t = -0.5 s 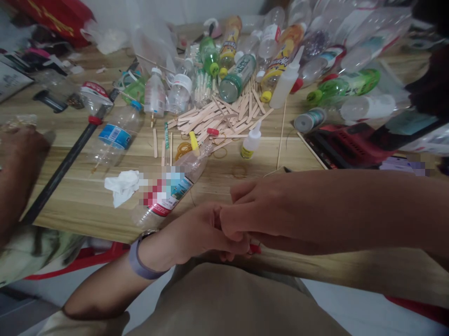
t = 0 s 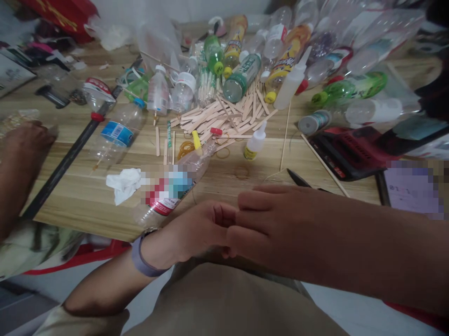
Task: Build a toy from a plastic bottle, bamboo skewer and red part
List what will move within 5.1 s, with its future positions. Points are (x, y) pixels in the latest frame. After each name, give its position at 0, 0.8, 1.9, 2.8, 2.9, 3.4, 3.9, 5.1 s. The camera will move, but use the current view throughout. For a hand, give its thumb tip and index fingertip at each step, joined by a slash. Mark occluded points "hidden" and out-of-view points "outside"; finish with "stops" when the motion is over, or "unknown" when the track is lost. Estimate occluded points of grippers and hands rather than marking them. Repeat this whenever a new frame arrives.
red plastic ring: hidden hidden (257, 260) (252, 243) (251, 240) (249, 241) (251, 243) (246, 259)
thin tan string: hidden (250, 239) (246, 241) hidden hidden hidden (244, 226) (242, 226)
left hand: (246, 246)/(245, 247) (258, 245)/(258, 234) (261, 264)/(252, 259) (256, 233)/(250, 246) (256, 230)/(250, 244) (251, 230)/(245, 236) (262, 230)/(248, 239) (257, 243)/(245, 239)
right hand: (237, 234)/(226, 248) (281, 269)/(254, 270) (257, 240)/(256, 259) (252, 222)/(246, 249) (253, 220)/(247, 246) (251, 231)/(254, 249) (253, 228)/(250, 246) (250, 221)/(254, 232)

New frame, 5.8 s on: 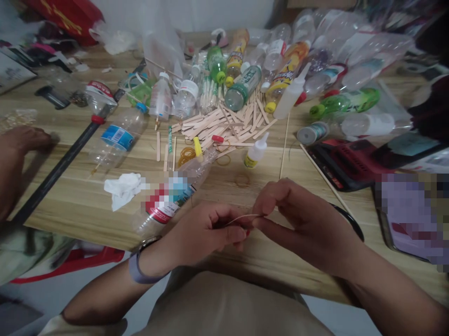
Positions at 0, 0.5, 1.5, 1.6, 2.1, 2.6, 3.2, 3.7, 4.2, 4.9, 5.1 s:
red plastic ring: hidden hidden (245, 224) (245, 221) (250, 233) (250, 232) (257, 229) (257, 231) (251, 237) (251, 233) (252, 232)
thin tan string: (245, 217) (247, 208) (235, 213) (231, 212) (242, 229) (257, 239) (262, 243) (262, 244) (259, 248) (258, 246) (256, 245)
left hand: (250, 230)/(251, 231) (244, 223)/(250, 224) (226, 203)/(229, 215) (220, 198)/(220, 215) (234, 218)/(226, 231) (241, 239)/(247, 246) (243, 238)/(252, 241) (244, 241)/(260, 252) (249, 251)/(257, 264) (242, 246)/(252, 259) (238, 243)/(253, 250)
right hand: (254, 217)/(263, 218) (252, 212)/(272, 205) (253, 220)/(258, 223) (256, 219)/(254, 222) (273, 212)/(280, 229) (276, 222)/(278, 245) (276, 251)/(275, 265) (284, 236)/(281, 256) (281, 228)/(280, 246) (280, 232)/(279, 251) (278, 236)/(276, 257)

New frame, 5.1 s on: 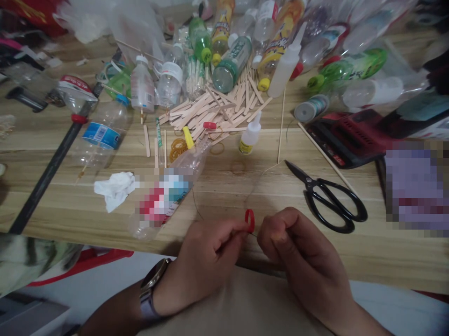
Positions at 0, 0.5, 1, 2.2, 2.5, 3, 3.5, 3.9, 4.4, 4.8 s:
red plastic ring: (250, 221) (250, 222) (254, 224) (258, 207) (256, 207) (252, 214) (254, 214) (254, 211) (236, 232) (251, 234)
thin tan string: (254, 234) (254, 235) (259, 234) (251, 218) (250, 219) hidden hidden hidden (251, 223) (248, 223)
left hand: (236, 234)/(252, 238) (234, 233)/(251, 234) (245, 231)/(242, 248) (250, 220)/(255, 227) (248, 219)/(256, 229) (247, 231)/(259, 233) (245, 225)/(244, 232) (248, 227)/(252, 242) (246, 221)/(248, 227) (244, 232)/(242, 238)
right hand: (275, 224)/(275, 245) (275, 223)/(274, 245) (282, 233)/(279, 253) (249, 246)/(241, 269) (254, 251)/(243, 270) (265, 224)/(258, 242) (263, 216)/(258, 206) (252, 217)/(249, 220) (277, 217)/(275, 229) (259, 207)/(257, 222)

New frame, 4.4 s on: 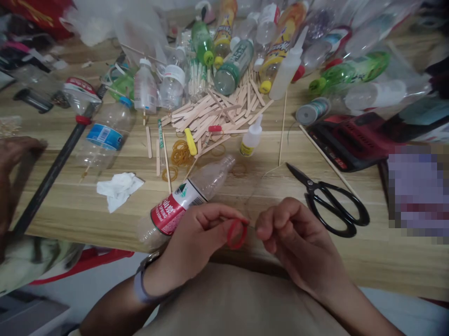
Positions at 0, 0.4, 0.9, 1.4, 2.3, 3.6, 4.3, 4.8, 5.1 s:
red plastic ring: (236, 234) (251, 236) (237, 216) (244, 230) (245, 232) (247, 225) (235, 207) (235, 196) (240, 203)
thin tan string: (251, 226) (249, 225) (247, 225) (252, 232) (253, 235) hidden hidden hidden hidden
left hand: (247, 223)/(249, 230) (244, 235)/(242, 240) (240, 230)/(242, 244) (240, 234)/(249, 247) (239, 232)/(238, 243) (235, 232)/(244, 243) (237, 217)/(233, 222) (233, 206)/(235, 210) (235, 211)/(243, 215)
right hand: (278, 220)/(275, 233) (260, 210)/(257, 225) (262, 237)/(239, 251) (271, 222)/(267, 231) (272, 232)/(269, 242) (253, 221)/(249, 235) (227, 214)/(231, 222) (241, 219)/(231, 224) (247, 219)/(232, 225)

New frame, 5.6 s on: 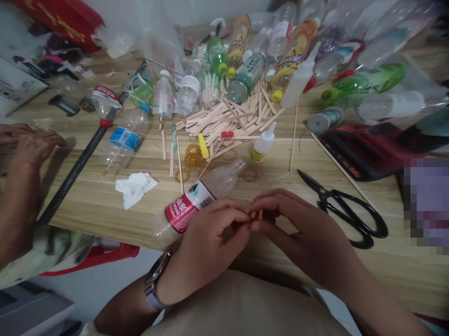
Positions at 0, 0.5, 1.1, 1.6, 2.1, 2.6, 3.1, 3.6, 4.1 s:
red plastic ring: (251, 216) (251, 216) (256, 211) (254, 209) (249, 210) (250, 211) (249, 211) (250, 223) (257, 229)
left hand: (245, 222)/(256, 228) (242, 220)/(253, 227) (249, 221)/(257, 226) (252, 223)/(260, 228) (243, 218)/(249, 225) (240, 217)/(251, 219) (238, 216)/(247, 226) (238, 226)/(243, 231) (245, 228)/(252, 234)
right hand: (253, 217)/(250, 220) (258, 218)/(250, 223) (265, 218)/(252, 224) (265, 217)/(257, 224) (261, 215)/(257, 225) (261, 218)/(255, 224) (257, 220)/(244, 220) (263, 231)/(245, 237) (278, 219)/(273, 222)

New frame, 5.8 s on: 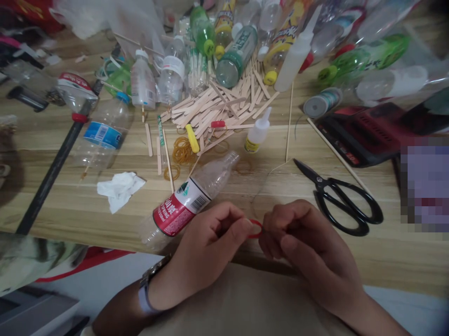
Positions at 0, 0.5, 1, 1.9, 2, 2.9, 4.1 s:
red plastic ring: (254, 230) (254, 226) (249, 233) (246, 240) (252, 249) hidden (244, 243)
left hand: (253, 220)/(248, 236) (249, 229)/(248, 241) (242, 221)/(245, 238) (237, 246)/(236, 262) (236, 252)/(236, 269) (232, 261)/(219, 268) (237, 266)/(215, 275)
right hand: (276, 229)/(275, 231) (265, 230)/(252, 233) (264, 235)/(250, 246) (264, 248)/(253, 262) (264, 255)/(258, 273) (255, 256)/(257, 273) (251, 254)/(268, 272)

